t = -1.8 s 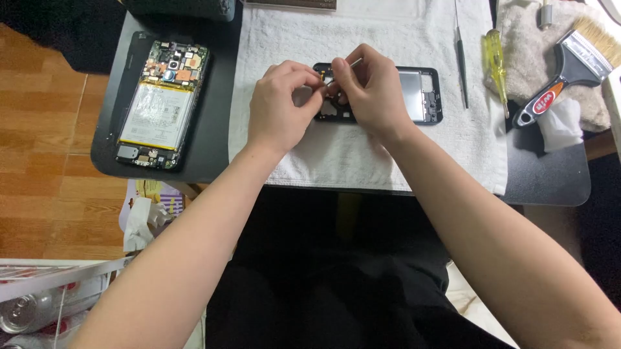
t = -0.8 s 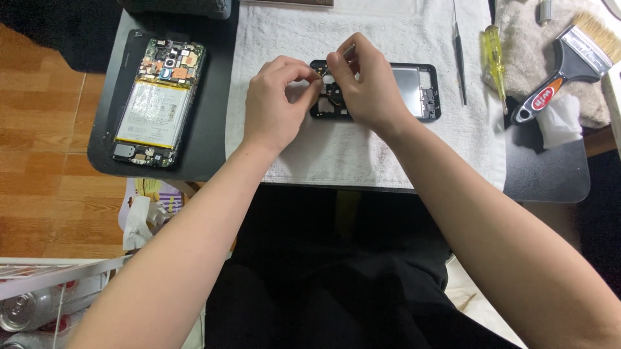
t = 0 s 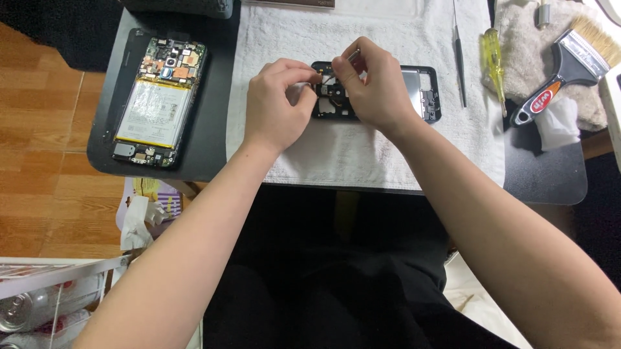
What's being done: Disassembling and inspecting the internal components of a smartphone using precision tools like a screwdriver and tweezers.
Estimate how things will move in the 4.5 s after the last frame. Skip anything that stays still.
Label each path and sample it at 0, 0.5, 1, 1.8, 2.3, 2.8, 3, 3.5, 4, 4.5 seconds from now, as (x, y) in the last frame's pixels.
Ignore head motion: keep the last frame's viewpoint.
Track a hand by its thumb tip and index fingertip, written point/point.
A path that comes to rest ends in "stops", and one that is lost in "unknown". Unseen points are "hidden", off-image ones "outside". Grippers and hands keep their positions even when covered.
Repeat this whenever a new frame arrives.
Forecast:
left hand: (307, 87)/(322, 82) (322, 91)/(323, 80) (322, 93)/(324, 85) (321, 94)/(321, 90) (325, 98)/(322, 90) (329, 86)/(325, 88) (327, 88)/(324, 88) (327, 97)/(319, 87) (325, 98)/(320, 91) (315, 89)/(320, 91)
right hand: (334, 57)/(340, 70) (331, 68)/(339, 73) (330, 69)/(338, 74) (305, 58)/(342, 93) (304, 59)/(348, 98) (298, 69)/(337, 83) (321, 78)/(331, 85) (320, 78)/(327, 89) (327, 76)/(334, 89) (328, 85)/(328, 90)

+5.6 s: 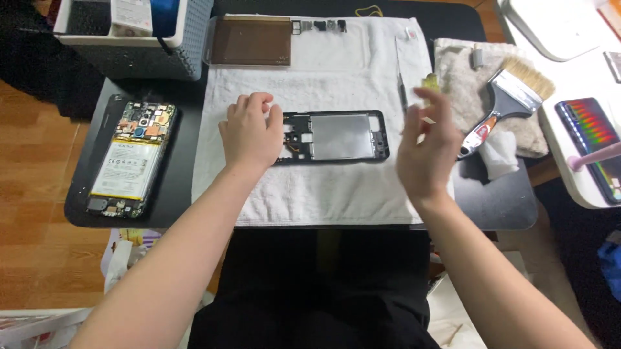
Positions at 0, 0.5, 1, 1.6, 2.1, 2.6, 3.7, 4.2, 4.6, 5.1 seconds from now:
small silver metal tool: hidden hidden (367, 131) (342, 134) stops
black pop-up camera module: (342, 25) (342, 25) (342, 25) (342, 25) (342, 25) (354, 43) (349, 64) hidden hidden hidden
crumpled white tissue: (500, 154) (500, 154) (500, 154) (500, 154) (500, 154) (503, 156) (434, 125) (310, 113) (295, 111) (284, 109)
left hand: (274, 108)/(271, 103) (305, 106)/(304, 100) (313, 78)/(304, 67) (342, 48)/(340, 18) (353, 46)/(346, 37) (355, 52)/(353, 39) (350, 68)/(347, 57) (287, 114)/(296, 110) (278, 115)/(286, 109) (270, 110)/(280, 108)
right hand: (420, 110)/(417, 90) (363, 136)/(351, 132) (356, 141)/(353, 131) (409, 142)/(416, 133) (469, 157)/(465, 146) (491, 171)/(510, 148) (419, 122)/(424, 113) (294, 117)/(302, 112) (279, 118)/(287, 119) (278, 119)/(281, 116)

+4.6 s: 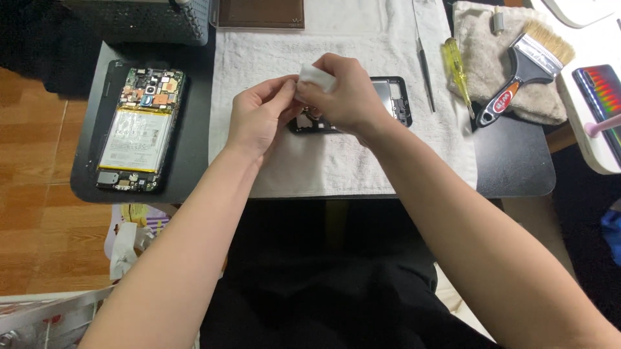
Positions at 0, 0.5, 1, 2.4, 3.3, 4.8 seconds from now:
black pop-up camera module: hidden hidden hidden (296, 88) (260, 85) (268, 91)
crumpled white tissue: (315, 79) (305, 76) (303, 75) (442, 53) (533, 138) (533, 138)
left hand: (295, 83)/(302, 77) (287, 78)/(296, 77) (285, 79)/(292, 78) (289, 81)/(296, 81) (281, 96)/(254, 75) (274, 104)/(267, 87)
right hand: (298, 86)/(305, 87) (297, 88)/(299, 84) (297, 86)/(299, 80) (424, 52)/(442, 33) (355, 86)/(361, 45) (341, 96)/(345, 69)

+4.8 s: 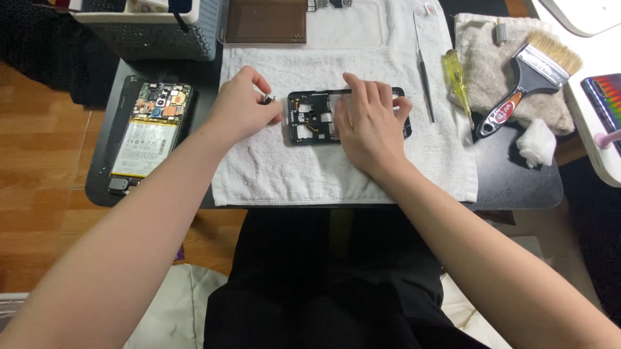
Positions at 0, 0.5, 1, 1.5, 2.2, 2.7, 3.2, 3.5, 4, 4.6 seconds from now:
black pop-up camera module: (267, 99) (270, 99) (269, 113) (269, 112) (265, 104) (272, 108) (276, 101) (269, 100) (266, 104) (274, 116)
left hand: (275, 112)/(269, 95) (290, 109)/(269, 88) (275, 133)/(274, 112) (269, 129)/(271, 112) (270, 118)/(267, 102) (266, 114)/(272, 106) (276, 113)/(283, 92) (275, 115)/(268, 94) (273, 115)/(268, 103) (277, 123)/(275, 104)
right hand: (340, 104)/(345, 77) (342, 113)/(351, 73) (341, 113)/(348, 78) (341, 112)/(348, 82) (342, 111)/(347, 85) (342, 111)/(346, 87) (343, 112)/(346, 90) stops

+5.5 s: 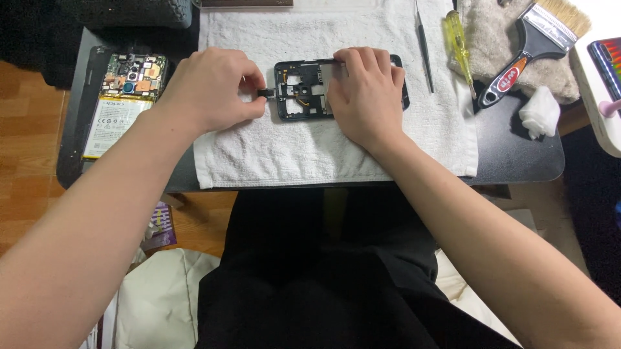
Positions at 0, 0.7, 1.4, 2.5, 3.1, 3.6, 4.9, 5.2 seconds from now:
black pop-up camera module: (267, 93) (273, 92) (284, 88) (284, 88) (284, 88) (284, 88) hidden hidden
small metal phone component: hidden hidden hidden hidden outside outside (258, 54) (255, 55)
left hand: (262, 100)/(258, 95) (261, 98)/(267, 71) (255, 79)/(260, 76) (263, 38)/(265, 31) (255, 44)/(267, 48) (257, 47)/(268, 50) (255, 62)/(256, 41) (253, 61)/(255, 45)
right hand: (336, 81)/(337, 61) (336, 82)/(336, 60) (334, 80)/(336, 60) (340, 70)/(341, 37) outside outside (262, 64)/(258, 50) (259, 63)/(253, 53)

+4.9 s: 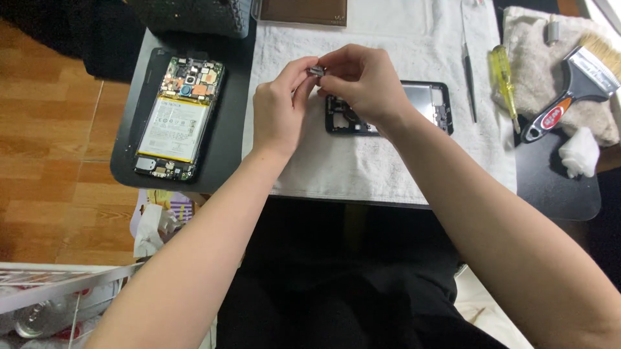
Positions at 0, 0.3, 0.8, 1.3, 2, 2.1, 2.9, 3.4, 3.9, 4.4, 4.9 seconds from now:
small metal phone component: (317, 72) (315, 73) (316, 74) (317, 76) (320, 73) (321, 72) (312, 70) (308, 75) (310, 78) (306, 75) (304, 76)
left hand: (313, 79)/(318, 60) (311, 78)/(316, 64) (313, 84)/(316, 61) (308, 84)/(315, 64) (317, 84)/(318, 62) (321, 82)/(317, 59) (310, 80)/(316, 58) (318, 81)/(317, 70) (315, 87)/(316, 77) (302, 76)/(308, 87) (296, 79)/(304, 85)
right hand: (321, 82)/(318, 68) (319, 81)/(314, 71) (320, 82)/(318, 74) (316, 83)/(318, 75) (325, 79)/(324, 71) (323, 80)/(323, 69) (317, 78)/(315, 67) (314, 78)/(319, 74) (316, 81)/(313, 74) (308, 80)/(308, 76) (310, 81)/(313, 81)

